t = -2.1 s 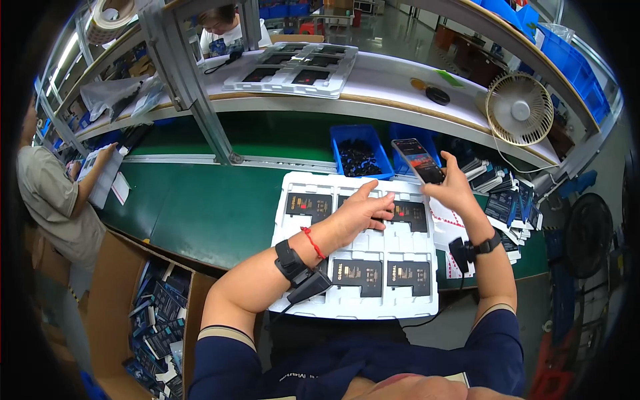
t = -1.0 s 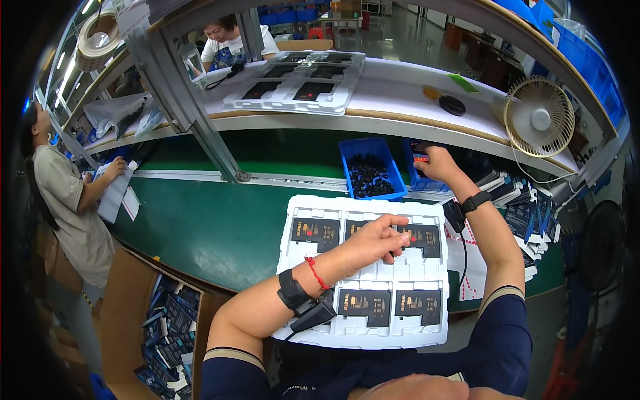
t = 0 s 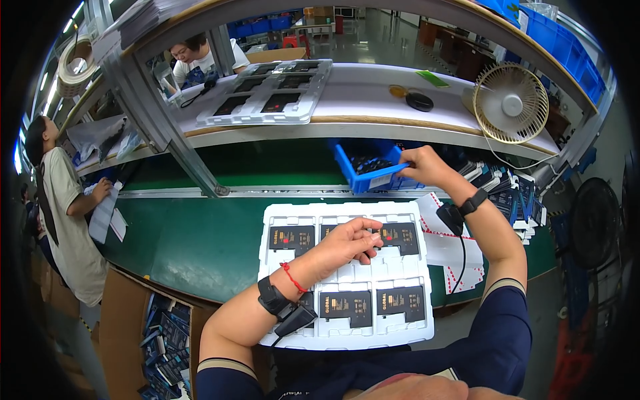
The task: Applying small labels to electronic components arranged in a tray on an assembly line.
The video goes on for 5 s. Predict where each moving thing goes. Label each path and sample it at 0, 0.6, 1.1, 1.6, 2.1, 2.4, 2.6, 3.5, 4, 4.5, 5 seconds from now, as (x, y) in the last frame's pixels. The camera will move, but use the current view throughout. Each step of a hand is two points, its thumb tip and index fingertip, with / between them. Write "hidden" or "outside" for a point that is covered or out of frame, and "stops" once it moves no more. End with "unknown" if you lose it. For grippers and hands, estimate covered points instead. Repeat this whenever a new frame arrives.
blue bin of small black parts: (371, 166) (412, 158) stops
black phone battery: (346, 306) (346, 306) (346, 306) (346, 306) (346, 306) (346, 306) (346, 306) (350, 305) (350, 303) (342, 289) (339, 288)
small clear label with red tab: hidden hidden hidden hidden hidden hidden hidden (405, 256) (381, 273) (342, 277) (341, 280)
right hand: (402, 175)/(404, 169) (435, 169)/(439, 164) (435, 170)/(438, 164) (455, 209)/(456, 199) (425, 232)/(424, 227) (426, 230)/(423, 226) (428, 230)/(427, 229) (415, 253)/(417, 250) (384, 271)/(380, 261) (344, 281)/(337, 265) (343, 285)/(338, 273)

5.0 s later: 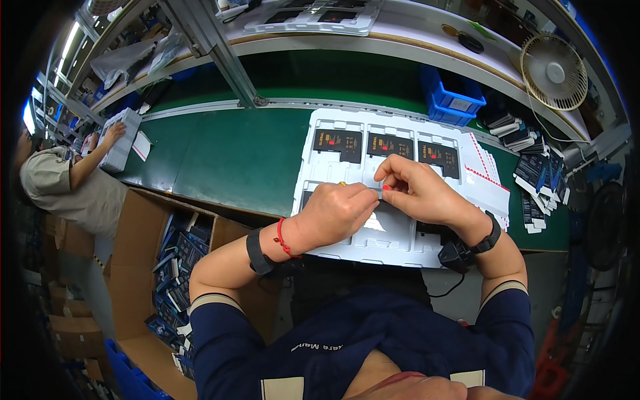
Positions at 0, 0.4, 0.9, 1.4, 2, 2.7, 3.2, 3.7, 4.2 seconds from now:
black phone battery: (380, 199) (380, 199) (381, 199) (371, 196) (392, 219) (387, 213) stops
black phone battery: (435, 229) (435, 229) (435, 229) (435, 229) (435, 229) (437, 225) (444, 213) (434, 209) (431, 209)
small clear label with red tab: hidden hidden hidden hidden hidden (462, 168) (469, 186) (437, 198) (435, 199)
left hand: (373, 205)/(372, 200) (371, 204)/(372, 199) (372, 205)/(373, 200) (364, 206)/(366, 203) (369, 236)/(382, 220) (427, 234)/(435, 223) (426, 218)/(423, 214) (424, 214)/(423, 211) unknown
right hand: (386, 195)/(382, 181) (385, 197)/(381, 180) (391, 203)/(398, 199) (381, 205)/(385, 200) (454, 168)/(455, 163) (468, 173)/(469, 173) (473, 187)/(474, 186) (439, 204)/(438, 189) (437, 209)/(435, 189)

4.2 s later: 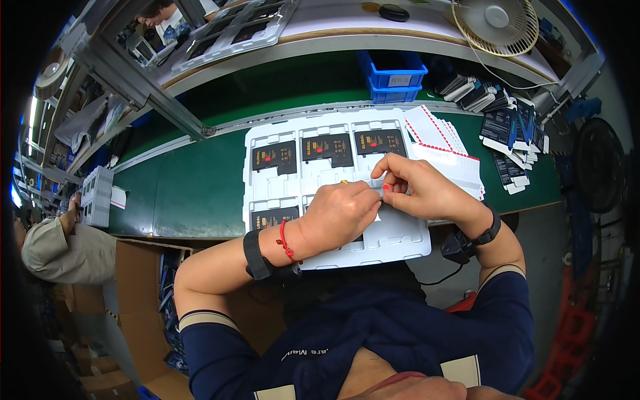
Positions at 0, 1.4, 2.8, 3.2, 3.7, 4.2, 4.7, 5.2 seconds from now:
white plastic battery tray: (334, 185) (330, 184) (332, 166) (337, 153) (263, 40) (236, 30) stops
black phone battery: (329, 216) (329, 216) (346, 205) (354, 194) (280, 33) (259, 33) (244, 34) (255, 25)
black phone battery: (386, 198) (395, 210) (423, 185) (436, 163) outside hidden hidden hidden
small clear label with red tab: hidden (329, 219) (340, 204) (352, 195) (273, 38) hidden hidden hidden
small clear label with red tab: (385, 188) (387, 213) (415, 189) (429, 169) (327, 2) hidden hidden hidden
right hand: (386, 198)/(380, 178) (421, 218)/(423, 191) (455, 203)/(447, 154) (493, 167)/(458, 132) (406, 198)/(394, 194) (392, 220)/(392, 210) unknown

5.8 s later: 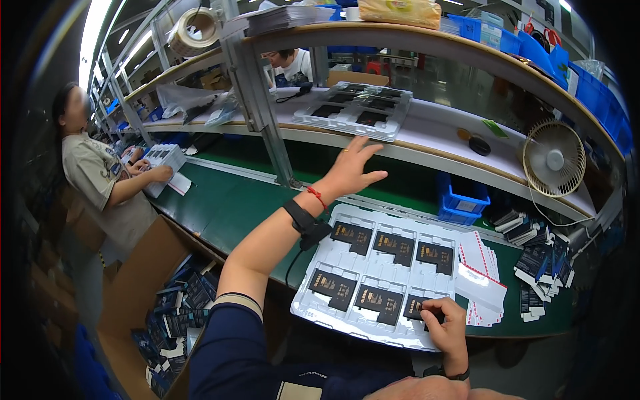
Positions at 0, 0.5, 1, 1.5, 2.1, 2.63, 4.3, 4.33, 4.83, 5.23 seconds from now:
left hand: (382, 174)/(380, 146) (406, 183)/(404, 192) (407, 184)/(411, 193) (404, 207)/(410, 198) (403, 202)/(408, 194) stops

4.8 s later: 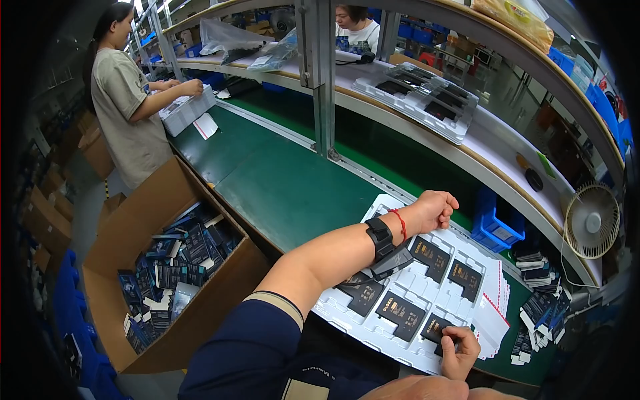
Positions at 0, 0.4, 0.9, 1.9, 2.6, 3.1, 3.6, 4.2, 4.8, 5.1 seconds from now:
left hand: (447, 210)/(454, 205) (447, 209)/(454, 205) (450, 203)/(458, 205) (448, 215)/(458, 209) (439, 207)/(448, 201) (446, 211)/(454, 207) (454, 276)/(460, 268) (459, 271)/(459, 268) stops
right hand: (444, 337)/(447, 332) (444, 337)/(448, 332) (443, 338)/(447, 332) (442, 341)/(446, 334) (481, 306)/(488, 303) (475, 293)/(477, 293) (482, 301)/(481, 304) (488, 309)/(486, 309) (486, 309)/(487, 303) (486, 311)/(488, 304)

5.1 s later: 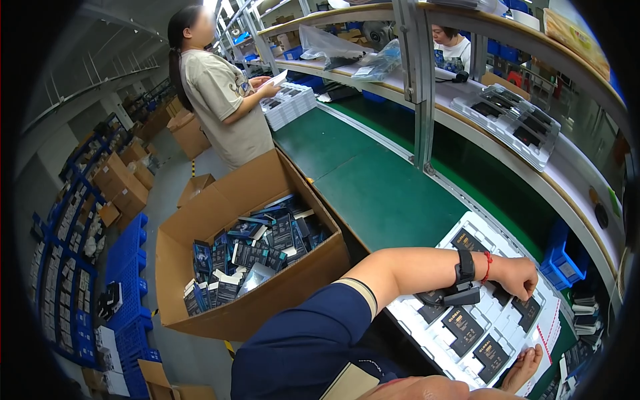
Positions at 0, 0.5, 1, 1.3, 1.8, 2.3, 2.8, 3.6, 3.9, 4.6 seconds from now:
black phone battery: (526, 310) (526, 307) (526, 308) (525, 307) (525, 306) (526, 308) (524, 300) (528, 306) (532, 298) (534, 292)
small clear label with red tab: hidden hidden hidden hidden hidden hidden (520, 345) (545, 328) (540, 306) (537, 284)
left hand: (521, 298)/(521, 297) (524, 290)/(527, 291) (523, 281)/(526, 293) (522, 282)/(525, 295) (525, 287)/(527, 292) (525, 293)/(527, 293) (517, 297)/(523, 290) (514, 304)/(523, 296) (523, 295)/(523, 288) (528, 286)/(528, 283)
right hand: (533, 349)/(536, 343) (532, 349)/(535, 344) (530, 349)/(533, 345) (531, 349)/(533, 345) (530, 348)/(533, 344) (532, 347)/(535, 342) (525, 347)/(529, 342) (552, 325)/(556, 319) (548, 301)/(552, 292) (534, 288)/(540, 268)

